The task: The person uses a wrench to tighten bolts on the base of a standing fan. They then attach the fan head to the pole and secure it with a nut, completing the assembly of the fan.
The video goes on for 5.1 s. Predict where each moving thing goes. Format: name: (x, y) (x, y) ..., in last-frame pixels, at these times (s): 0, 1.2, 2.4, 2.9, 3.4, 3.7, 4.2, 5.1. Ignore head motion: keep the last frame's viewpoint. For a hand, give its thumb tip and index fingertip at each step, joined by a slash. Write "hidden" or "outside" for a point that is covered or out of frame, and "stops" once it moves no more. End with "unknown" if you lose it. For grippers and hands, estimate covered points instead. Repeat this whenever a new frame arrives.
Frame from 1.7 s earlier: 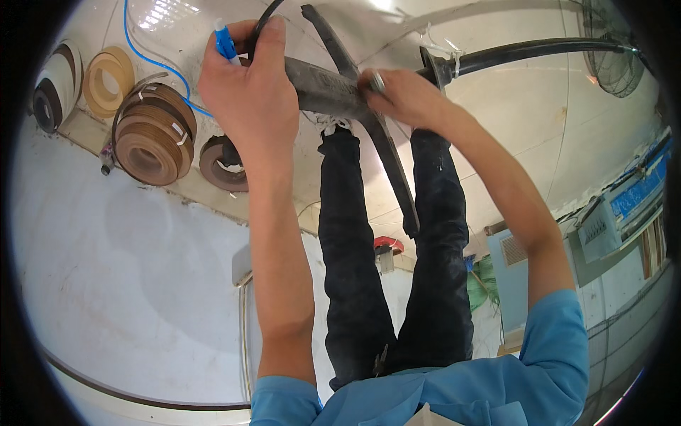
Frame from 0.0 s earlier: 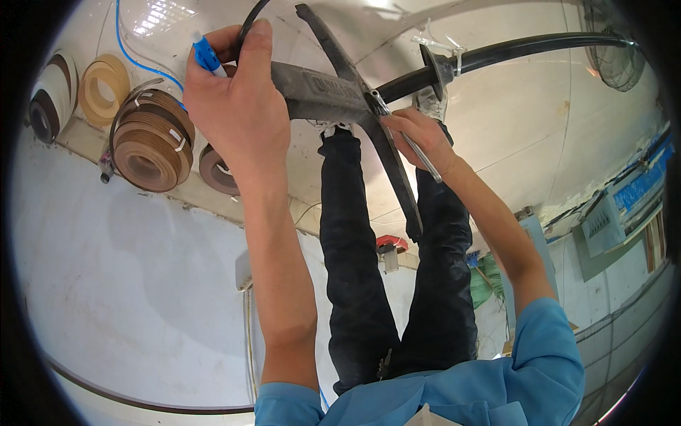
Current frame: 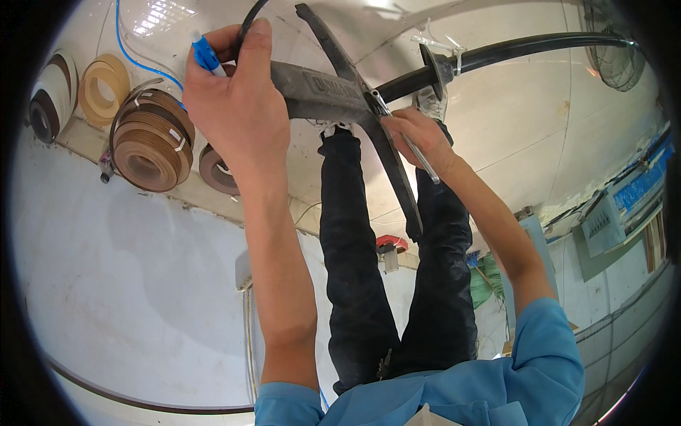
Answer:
silver adjustable wrench: (405, 138) (422, 149) (397, 108) (379, 100) (395, 115) (368, 68) (406, 77) (405, 131)
black standing fan: (367, 103) (372, 95) (376, 91) (367, 93) (358, 100) (363, 96) (365, 93) (374, 94)
right hand: (393, 135)/(386, 123) (418, 139)/(410, 129) (401, 121)/(407, 118) (391, 128)/(394, 120) (379, 98)/(383, 107) (360, 74)/(363, 81) (381, 79)/(383, 71) (392, 127)/(390, 111)

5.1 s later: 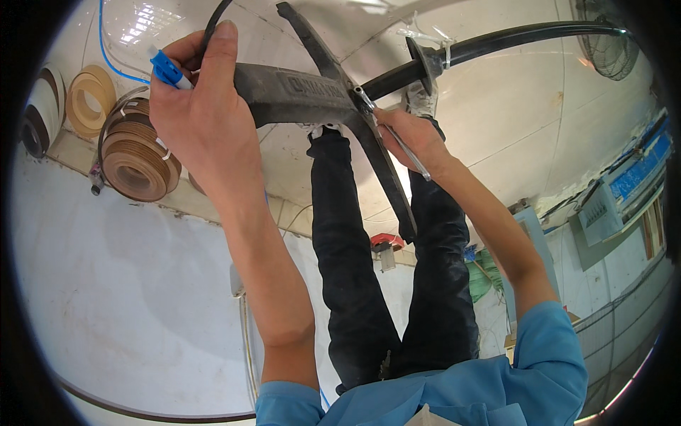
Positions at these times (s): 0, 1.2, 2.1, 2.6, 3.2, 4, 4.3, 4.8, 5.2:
silver adjustable wrench: (394, 135) (443, 167) (410, 121) (367, 109) (371, 108) (370, 109) (369, 108) (368, 109) (402, 154)
black standing fan: (353, 100) (355, 102) (369, 110) (343, 67) (321, 49) stops
blue and white marker pen: (167, 69) (214, 73) (213, 53) (227, 65) (247, 55) (261, 52) (262, 50) (266, 49) (270, 51)
left hand: (224, 25)/(217, 41) (255, 53)/(252, 65) (245, 52)/(246, 66) (237, 47)/(265, 72) (267, 42)/(279, 54) (282, 43)/(294, 46) (286, 44)/(292, 47) (291, 45)/(293, 48) (296, 47)/(296, 49)
right hand: (380, 131)/(377, 115) (428, 153)/(424, 153) (408, 122)/(412, 125) (372, 121)/(380, 119) (380, 125)/(384, 119) (381, 127)/(385, 119) (379, 130)/(382, 121) (373, 134)/(379, 125) (373, 118)/(379, 119)

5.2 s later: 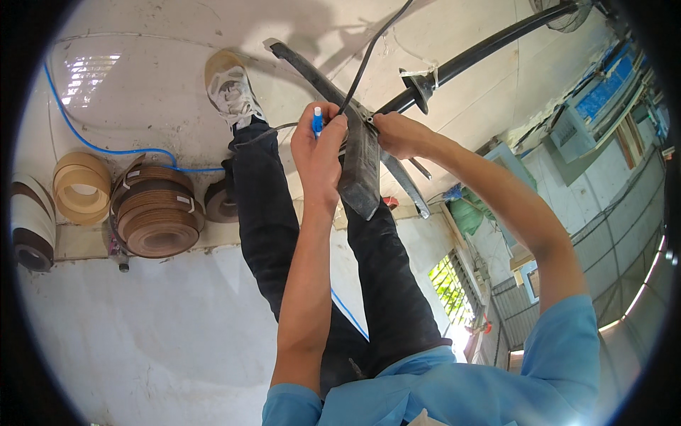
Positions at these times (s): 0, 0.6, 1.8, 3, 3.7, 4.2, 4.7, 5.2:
silver adjustable wrench: (410, 160) (409, 123) (401, 147) (393, 120) (359, 102) (372, 112) (410, 144) (401, 148)
black standing fan: (366, 120) (362, 119) (371, 122) (366, 130) (367, 128) (371, 125) (381, 124) (376, 124)
right hand: (382, 136)/(385, 134) (385, 123)/(392, 128) (385, 137)/(385, 131) (370, 130)/(374, 128) (368, 117)/(365, 118) (368, 113)/(367, 118) (390, 134)/(391, 123) (384, 144)/(382, 133)

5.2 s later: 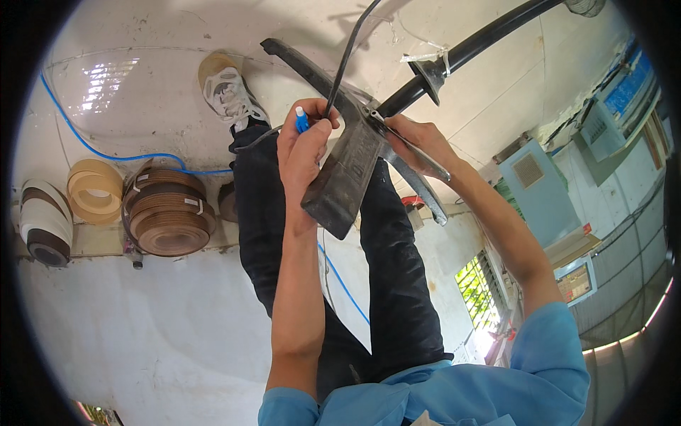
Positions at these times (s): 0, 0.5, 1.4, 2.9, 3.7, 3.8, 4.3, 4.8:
silver adjustable wrench: (411, 146) (391, 129) (415, 147) (406, 144) (353, 91) (335, 76) (367, 58) (416, 142)
right hand: (391, 142)/(389, 130) (379, 131)/(379, 120) (396, 140)/(388, 122) (391, 139)/(383, 125) (358, 111)/(367, 106) (345, 99)/(357, 102) (358, 82)/(366, 82) (398, 139)/(393, 131)

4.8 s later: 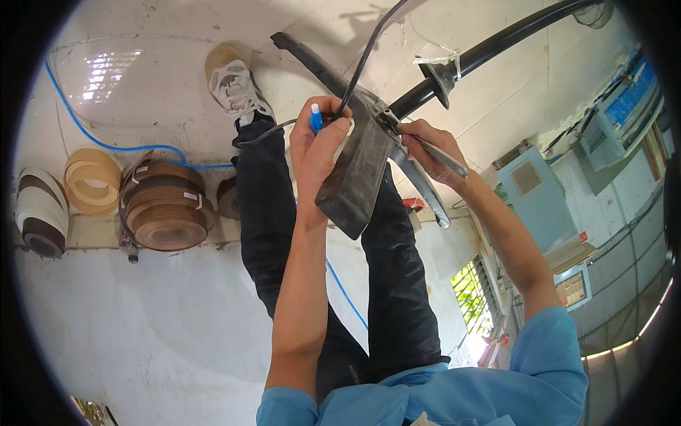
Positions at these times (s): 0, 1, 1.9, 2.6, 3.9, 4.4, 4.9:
silver adjustable wrench: (424, 144) (416, 157) (350, 80) (454, 150) (360, 266) (450, 293) (356, 104)
blue and white marker pen: (316, 118) (320, 122) (311, 117) (311, 105) hidden hidden (529, 74)
left hand: (345, 121)/(344, 112) (348, 125)/(347, 114) (339, 117)/(338, 106) (338, 103)/(335, 104) unknown
right hand: (406, 141)/(401, 132) (402, 156)/(397, 143) (365, 99)/(371, 99) (463, 155)/(422, 163) (362, 278)/(358, 253) (470, 265)/(453, 251) (374, 102)/(354, 96)

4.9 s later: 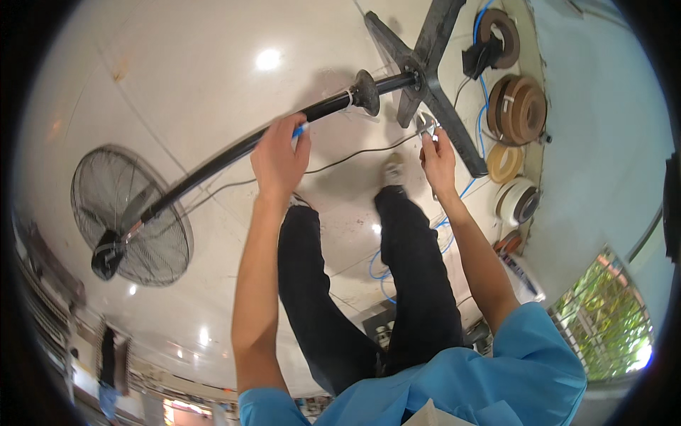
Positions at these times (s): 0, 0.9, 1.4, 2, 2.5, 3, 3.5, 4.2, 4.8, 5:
silver adjustable wrench: (430, 141) (412, 99) (411, 92) (411, 90) (407, 85) (412, 92) (412, 92) (409, 86) (415, 101) (416, 98)
black standing fan: (415, 79) (414, 63) (408, 58) (407, 58) (408, 60) (410, 60) (410, 60) (410, 62) (414, 61) (416, 60)
blue and white marker pen: (299, 131) (332, 89) (331, 88) (327, 89) (327, 90) (329, 90) (329, 90) (326, 94) (332, 92) (333, 91)
left hand: (304, 134)/(300, 122) (347, 101)/(330, 91) stops
right hand: (424, 137)/(424, 133) (409, 101)/(415, 98) (403, 94)/(409, 94) (405, 91)/(407, 93) (400, 86)/(395, 85) (405, 93)/(403, 96) (405, 91)/(401, 96) (400, 82)/(397, 82) (408, 107)/(404, 111) (412, 103)/(412, 111)

